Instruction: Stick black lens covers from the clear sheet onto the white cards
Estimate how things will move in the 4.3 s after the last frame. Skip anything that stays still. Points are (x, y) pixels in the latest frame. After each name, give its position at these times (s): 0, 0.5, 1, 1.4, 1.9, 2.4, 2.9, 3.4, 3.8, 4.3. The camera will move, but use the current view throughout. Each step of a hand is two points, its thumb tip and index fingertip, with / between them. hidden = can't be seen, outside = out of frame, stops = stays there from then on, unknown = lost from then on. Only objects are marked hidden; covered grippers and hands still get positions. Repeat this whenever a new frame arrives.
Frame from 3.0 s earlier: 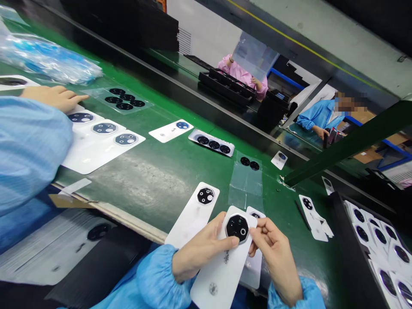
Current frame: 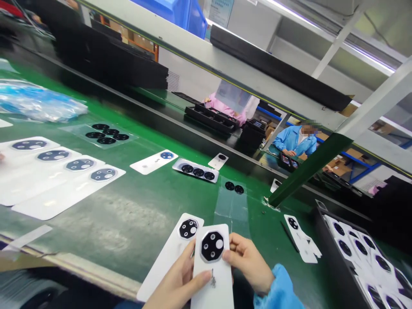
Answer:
white phone-back card: (212, 275) (206, 278) (205, 277) (202, 269) (231, 189) (227, 192) (229, 196) (217, 245) (222, 217) (219, 208)
black round lens cover: (239, 189) (240, 189) (240, 188) (241, 190) (245, 190) (242, 191) (257, 191) (242, 218) (243, 201) (237, 189)
left hand: (209, 266)/(208, 233) (201, 274)/(201, 241) (204, 276)/(209, 240) (204, 258)/(207, 229) (233, 177)/(234, 177) (229, 180)/(229, 180) (234, 183)/(233, 176) (231, 220)/(230, 221) (236, 200)/(233, 203) (233, 193)/(228, 197)
right hand: (224, 253)/(219, 251) (238, 183)/(238, 181) (238, 185)/(240, 182) (239, 190)/(240, 184) (243, 189)/(243, 185) (245, 189)/(245, 186) (263, 189)/(261, 189) (249, 213)/(249, 208) (250, 199)/(251, 196) (244, 189)/(243, 187)

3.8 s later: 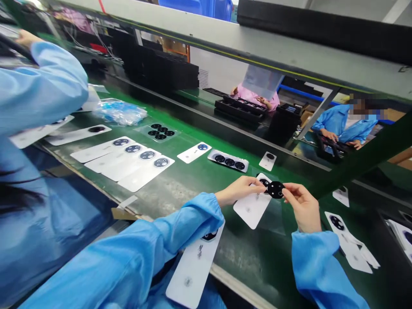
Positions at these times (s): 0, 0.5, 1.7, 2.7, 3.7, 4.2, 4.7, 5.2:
white phone-back card: (254, 203) (251, 195) (252, 185) (218, 213) (273, 279) (278, 286) stops
black round lens cover: (276, 190) (269, 178) (219, 244) (229, 239) (310, 252) (318, 258) (312, 289) (301, 291)
left hand: (268, 189)/(265, 191) (265, 182)/(259, 185) (256, 179)/(259, 176) (225, 196)/(225, 177) (279, 258)/(271, 239) (287, 263)/(278, 245) (285, 260)/(276, 242) (283, 263)/(279, 244)
right hand: (283, 188)/(284, 186) (276, 178)/(275, 176) (217, 266)/(215, 235) (224, 254)/(219, 226) (310, 266)/(311, 246) (317, 271)/(317, 250) outside/(306, 277) outside/(291, 279)

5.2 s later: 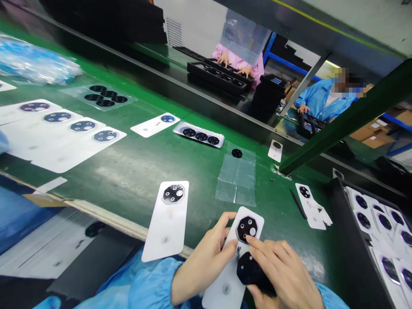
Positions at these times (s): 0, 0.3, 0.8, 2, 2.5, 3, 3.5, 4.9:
white phone-back card: (233, 259) (233, 260) (236, 260) (225, 239) (225, 238) (222, 234) (218, 234) (170, 200)
black round lens cover: (250, 269) (247, 268) (264, 255) (269, 212) (270, 212) (268, 208) (260, 204) (245, 192)
left hand: (242, 238)/(242, 220) (241, 240)/(242, 218) (247, 238)/(244, 219) (229, 219)/(228, 206) (231, 219)/(229, 204) (226, 215)/(225, 203) (222, 213)/(220, 199) (181, 177)/(189, 166)
right hand: (253, 279)/(248, 252) (250, 279)/(245, 252) (266, 265)/(259, 239) (276, 223)/(271, 206) (274, 221)/(271, 204) (269, 218)/(268, 201) (260, 213)/(260, 197) (244, 199)/(245, 185)

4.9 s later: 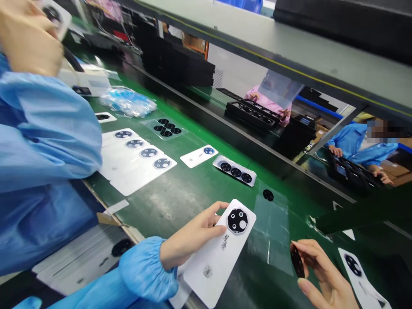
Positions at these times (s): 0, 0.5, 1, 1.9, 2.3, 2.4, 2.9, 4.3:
white phone-back card: (220, 253) (212, 230) (212, 227) (216, 226) (217, 226) (217, 226) (219, 225) (219, 230)
black round lens cover: (297, 261) (280, 243) (266, 227) (263, 226) (260, 223) (259, 222) (253, 219) (233, 207)
left hand: (234, 229)/(236, 211) (224, 211)/(226, 199) (222, 209)/(224, 196) (224, 207)/(229, 198) (226, 207)/(230, 200) (226, 207)/(231, 200) (226, 208)/(231, 199) (228, 210)/(231, 197)

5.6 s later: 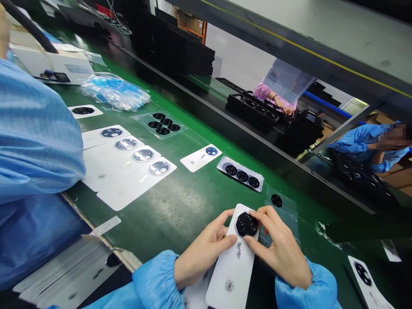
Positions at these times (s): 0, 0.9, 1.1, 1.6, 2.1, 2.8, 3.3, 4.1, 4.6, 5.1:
left hand: (245, 235)/(243, 212) (246, 234)/(244, 212) (245, 235)/(244, 212) (245, 234)/(243, 211) (245, 233)/(243, 211) (237, 219)/(243, 220) (238, 220)/(243, 220) (240, 220)/(241, 225) stops
right hand: (250, 234)/(248, 218) (251, 234)/(250, 217) (251, 233)/(249, 217) (251, 234)/(249, 218) (251, 233)/(248, 215) (247, 234)/(245, 219) (246, 235)/(246, 221) (242, 237)/(246, 223) (263, 220)/(262, 213) (258, 230)/(251, 233)

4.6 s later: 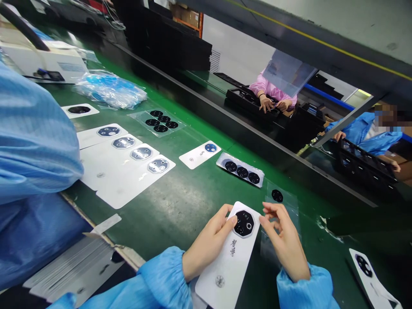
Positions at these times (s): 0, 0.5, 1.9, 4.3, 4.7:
white phone-back card: (228, 255) (229, 256) (251, 276) (320, 190) (325, 195)
white phone-back card: (196, 300) (196, 300) (196, 300) (209, 270) (216, 280)
black round lens cover: (243, 223) (244, 224) (265, 244) (321, 184) (324, 187)
left hand: (241, 215)/(241, 220) (242, 216)/(241, 221) (262, 247)/(255, 234) (205, 253)/(237, 215) (231, 258)/(236, 202)
right hand: (262, 216)/(261, 208) (258, 226)/(251, 229) (266, 227)/(270, 241) (316, 188)/(315, 185) (275, 191)/(275, 187)

